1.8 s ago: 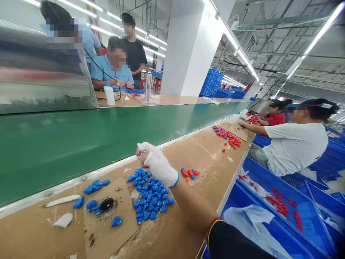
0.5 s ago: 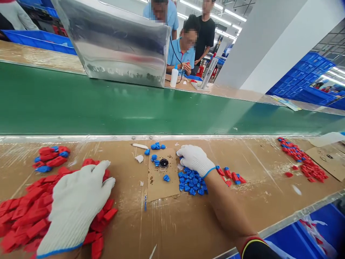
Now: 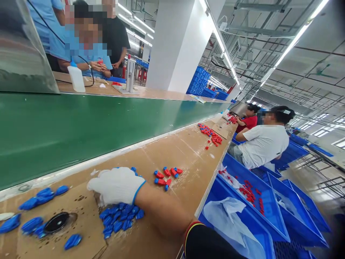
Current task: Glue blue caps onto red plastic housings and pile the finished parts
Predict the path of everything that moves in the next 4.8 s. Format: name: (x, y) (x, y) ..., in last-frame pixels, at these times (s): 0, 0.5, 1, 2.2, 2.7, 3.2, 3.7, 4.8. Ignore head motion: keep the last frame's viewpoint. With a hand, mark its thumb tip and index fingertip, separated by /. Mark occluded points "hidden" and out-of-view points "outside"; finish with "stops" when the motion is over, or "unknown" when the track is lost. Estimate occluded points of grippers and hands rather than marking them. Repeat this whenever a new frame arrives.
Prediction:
blue plastic cap: hidden hidden (53, 222) outside outside outside hidden hidden
right hand: (96, 191)/(93, 191) (62, 220)/(77, 214) (69, 210)/(55, 223) outside outside unknown

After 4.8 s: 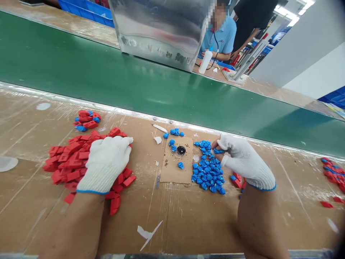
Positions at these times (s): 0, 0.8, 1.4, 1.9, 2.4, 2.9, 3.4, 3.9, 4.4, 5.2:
red plastic housing: hidden (157, 166) (146, 144) (149, 145) (165, 157) (164, 161) (165, 165) hidden hidden hidden
blue plastic cap: (219, 151) (173, 164) (180, 149) (184, 148) (174, 156) (171, 160) (172, 163) (225, 163) hidden hidden
left hand: (126, 144)/(129, 145) (170, 162)/(168, 174) (150, 142)/(151, 136) (157, 148)/(150, 143) (164, 158)/(165, 158) (170, 166)/(161, 162) (166, 166)/(162, 168) (167, 160)/(161, 153) (128, 142)/(123, 133) (126, 136)/(125, 131)
right hand: (215, 155)/(220, 156) (171, 171)/(167, 173) (185, 150)/(187, 154) (188, 150)/(189, 151) (175, 158)/(173, 157) (172, 162)/(174, 167) (167, 170)/(171, 174) (232, 166)/(216, 169) (239, 157)/(234, 159) (217, 159)/(213, 160)

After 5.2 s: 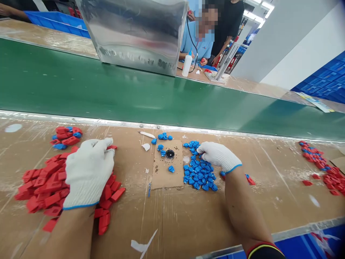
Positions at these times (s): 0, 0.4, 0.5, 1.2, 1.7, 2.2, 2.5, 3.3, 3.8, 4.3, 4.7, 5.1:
red plastic housing: hidden (140, 159) (140, 158) (132, 153) (131, 152) (141, 153) (146, 161) (153, 172) hidden hidden hidden hidden
blue plastic cap: hidden (182, 150) (177, 150) (169, 153) (168, 153) (173, 148) (167, 152) (159, 170) (203, 162) hidden hidden hidden
left hand: (110, 147)/(109, 142) (144, 154)/(139, 158) (144, 153)/(141, 159) (141, 153)/(135, 149) (140, 153)/(131, 149) (145, 155)/(143, 146) (150, 161)/(148, 160) (152, 174)/(147, 185) (151, 165)/(148, 165) (115, 157)/(122, 151) (130, 152)/(127, 144) (133, 151)/(123, 150)
right hand: (207, 157)/(203, 158) (187, 154)/(188, 156) (179, 154)/(181, 156) (179, 154)/(170, 155) (178, 154)/(168, 154) (179, 149)/(175, 148) (167, 157)/(177, 152) (161, 170)/(167, 174) (201, 154)/(194, 167) (229, 154)/(226, 157) (205, 151)/(198, 152) (205, 155)/(198, 153)

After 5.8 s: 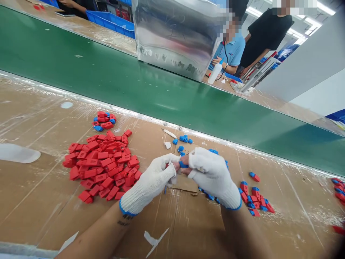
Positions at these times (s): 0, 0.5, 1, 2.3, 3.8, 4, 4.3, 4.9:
red plastic housing: (174, 165) (164, 149) (167, 149) (176, 167) hidden hidden hidden hidden
blue plastic cap: (183, 164) (188, 155) (200, 152) (183, 167) hidden hidden hidden hidden
red plastic housing: hidden hidden hidden hidden hidden hidden (150, 145) (172, 169)
left hand: (183, 162)/(178, 170) (167, 145)/(168, 149) (171, 146)/(170, 153) (172, 161)/(179, 176) unknown
right hand: (184, 163)/(189, 171) (193, 158)/(192, 164) (200, 154)/(205, 160) (183, 169)/(186, 176) (234, 167)/(230, 168) (229, 168)/(223, 163) (231, 160)/(228, 162) (177, 168)/(184, 181)

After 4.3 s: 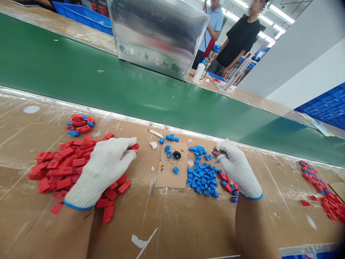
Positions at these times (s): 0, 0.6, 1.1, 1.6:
red plastic housing: (134, 147) (155, 168) (146, 152) (152, 152)
blue plastic cap: hidden (162, 166) (175, 154) (182, 150)
left hand: (133, 152)/(134, 148) (163, 163)/(158, 175) (155, 149)/(151, 148) (156, 149)/(155, 151)
right hand: (215, 154)/(212, 156) (159, 166)/(167, 178) (183, 155)/(180, 160) (185, 152)/(189, 156)

